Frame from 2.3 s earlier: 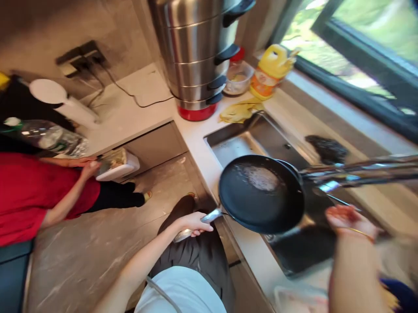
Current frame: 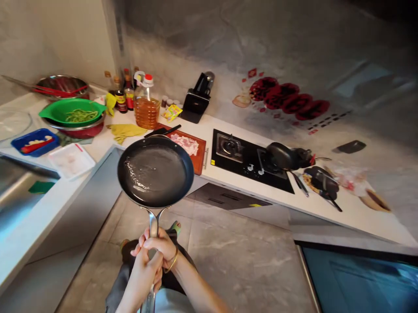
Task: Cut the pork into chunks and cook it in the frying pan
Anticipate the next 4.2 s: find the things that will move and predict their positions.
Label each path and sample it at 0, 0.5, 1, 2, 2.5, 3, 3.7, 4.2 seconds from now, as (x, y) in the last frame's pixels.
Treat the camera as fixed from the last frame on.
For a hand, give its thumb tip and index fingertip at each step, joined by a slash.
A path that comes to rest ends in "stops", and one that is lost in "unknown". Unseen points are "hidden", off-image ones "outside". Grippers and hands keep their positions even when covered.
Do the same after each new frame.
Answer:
large black frying pan with steel handle: (155, 172) (221, 156) (241, 150) (235, 147) (237, 146) (236, 144) (239, 139) (239, 139)
right hand: (143, 246)/(147, 238) (236, 193)/(236, 191) (254, 167)/(254, 167) unknown

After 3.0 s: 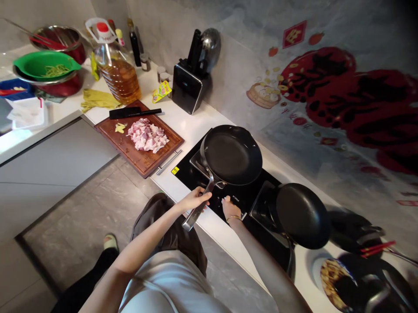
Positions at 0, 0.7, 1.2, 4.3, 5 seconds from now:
left hand: (212, 193)/(206, 195) (182, 200)/(183, 205) (135, 170)/(139, 170) unknown
right hand: (222, 200)/(226, 201) (223, 198)/(227, 202) (116, 182)/(128, 165) (16, 146)/(22, 147) (43, 143)/(47, 134)

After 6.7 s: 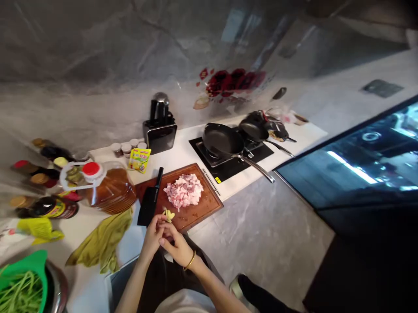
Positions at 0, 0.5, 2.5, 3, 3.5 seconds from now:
left hand: (165, 224)/(166, 219) (198, 212)/(192, 209) (177, 195)/(169, 194) stops
right hand: (161, 240)/(159, 227) (209, 222)/(209, 210) unknown

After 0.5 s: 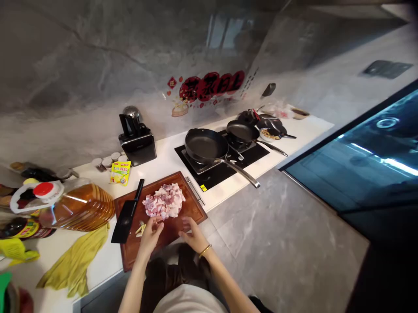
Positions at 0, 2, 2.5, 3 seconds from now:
left hand: (163, 222)/(160, 218) (150, 204)/(144, 204) stops

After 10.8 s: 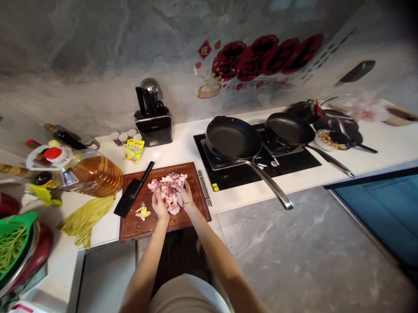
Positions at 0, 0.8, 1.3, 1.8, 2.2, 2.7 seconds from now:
pile of raw pork chunks: (168, 189) (157, 186) stops
handful of raw pork chunks: hidden (174, 191) (176, 188) (175, 182) (175, 188) (174, 186)
left hand: (158, 191)/(158, 189) (174, 189)/(172, 184) (171, 186)/(176, 178) (166, 179)/(167, 172) (154, 182)/(155, 171) (152, 187)/(156, 180)
right hand: (176, 186)/(181, 178) (176, 188)/(178, 180) (176, 185)/(176, 178) (170, 183)/(172, 177) (172, 178)/(173, 176) (169, 174)/(168, 175)

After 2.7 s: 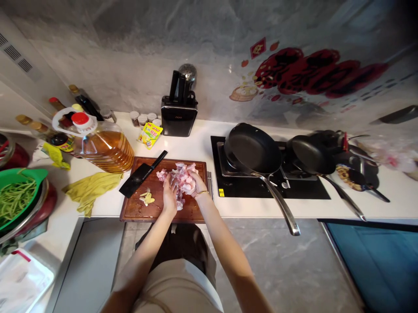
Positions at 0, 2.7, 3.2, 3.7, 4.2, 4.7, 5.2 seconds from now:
pile of raw pork chunks: (166, 177) (166, 177) (171, 182) (171, 180) (173, 183) (182, 185) (182, 185)
handful of raw pork chunks: (185, 183) (257, 160) (253, 158) stops
small handful of raw pork chunks: hidden hidden hidden hidden hidden (205, 167) (263, 155)
left hand: (166, 179)/(170, 173) (264, 143)/(245, 135) (187, 191)/(178, 185) (183, 199)/(169, 190) (169, 193)/(168, 192) (209, 168)/(205, 164) (268, 153)/(265, 149)
right hand: (186, 171)/(184, 171) (253, 156)/(253, 152) (255, 147)/(250, 142) (190, 192)/(179, 170) (188, 181)/(186, 177) (214, 166)/(210, 162) (272, 158)/(267, 156)

